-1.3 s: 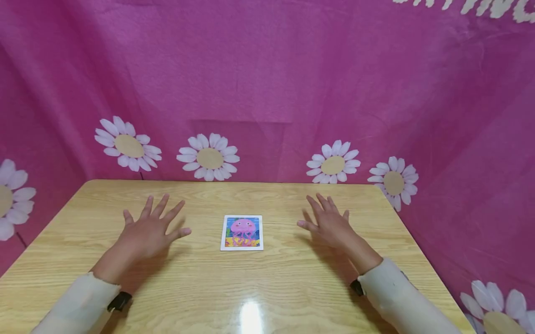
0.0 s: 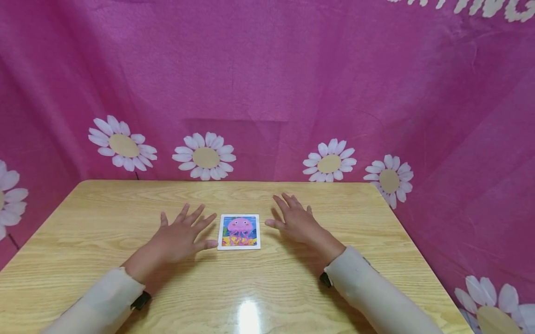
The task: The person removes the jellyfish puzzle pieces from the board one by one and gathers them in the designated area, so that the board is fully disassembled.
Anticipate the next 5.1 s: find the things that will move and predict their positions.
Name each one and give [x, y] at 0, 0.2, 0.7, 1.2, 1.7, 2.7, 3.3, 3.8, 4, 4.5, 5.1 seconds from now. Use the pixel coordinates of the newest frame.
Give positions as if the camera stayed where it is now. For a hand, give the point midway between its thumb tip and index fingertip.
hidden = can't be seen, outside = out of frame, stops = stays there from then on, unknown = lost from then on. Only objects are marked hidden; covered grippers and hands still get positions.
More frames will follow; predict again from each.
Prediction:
right hand: [274, 206] [268, 207] [253, 211] [244, 215] [236, 216] [235, 220] [237, 217] [239, 216] [236, 216] [234, 214] [237, 211]

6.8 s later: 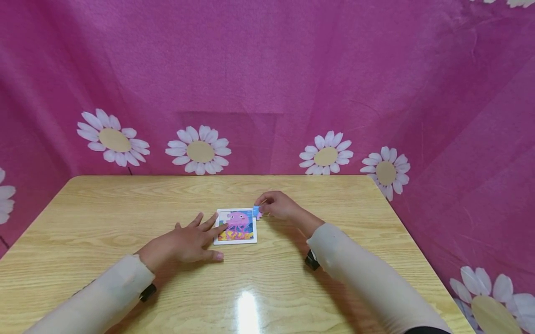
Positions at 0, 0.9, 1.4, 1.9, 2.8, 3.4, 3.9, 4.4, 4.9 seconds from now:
right hand: [262, 206] [268, 209] [267, 209] [267, 208] [247, 207] [242, 213] stops

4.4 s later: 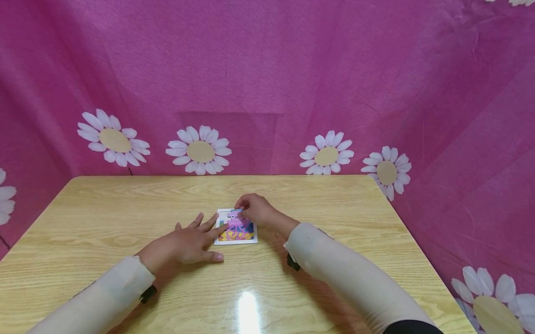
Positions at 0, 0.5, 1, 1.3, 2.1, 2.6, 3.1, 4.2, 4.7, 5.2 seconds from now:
pink jellyfish face puzzle piece: [236, 214] [236, 214] [236, 213] [238, 211] [257, 208] [271, 209] [276, 212] stops
right hand: [242, 211] [242, 210] [242, 209] [244, 207] [262, 204] [275, 204] [282, 208] [283, 209] [283, 209] [276, 205]

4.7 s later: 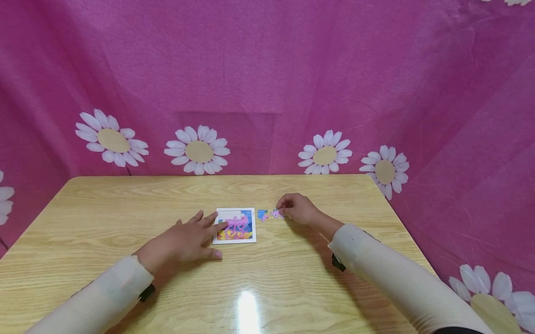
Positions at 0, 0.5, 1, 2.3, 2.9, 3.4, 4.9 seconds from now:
blue corner puzzle piece with pink patch: [247, 215] [247, 215] [247, 215] [247, 214] [246, 212] [245, 212] [269, 208]
right hand: [281, 209] [275, 204] [257, 209] [249, 217] [247, 211] [248, 210] [270, 204]

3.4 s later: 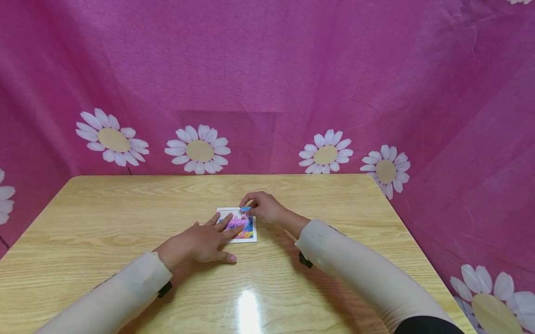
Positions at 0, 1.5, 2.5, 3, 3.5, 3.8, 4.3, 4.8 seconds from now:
blue corner puzzle piece with pink patch: [246, 212] [270, 207] [291, 210] stops
right hand: [248, 209] [271, 203] [291, 206] stops

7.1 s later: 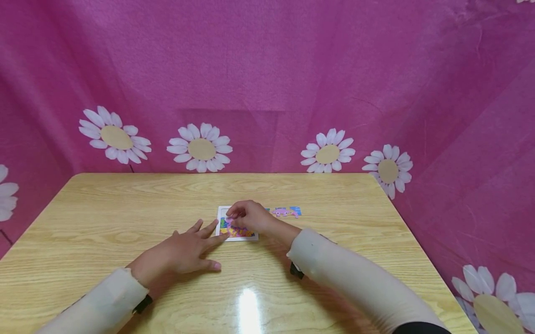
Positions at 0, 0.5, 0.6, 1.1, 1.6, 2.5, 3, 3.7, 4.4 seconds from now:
green seaweed edge puzzle piece: [225, 224] [225, 224] [225, 224] [225, 222] [225, 222] [225, 221] [226, 221] [231, 220] [252, 222]
right hand: [234, 218] [234, 220] [234, 220] [235, 220] [234, 218] [233, 216] [233, 215] [239, 215] [258, 217]

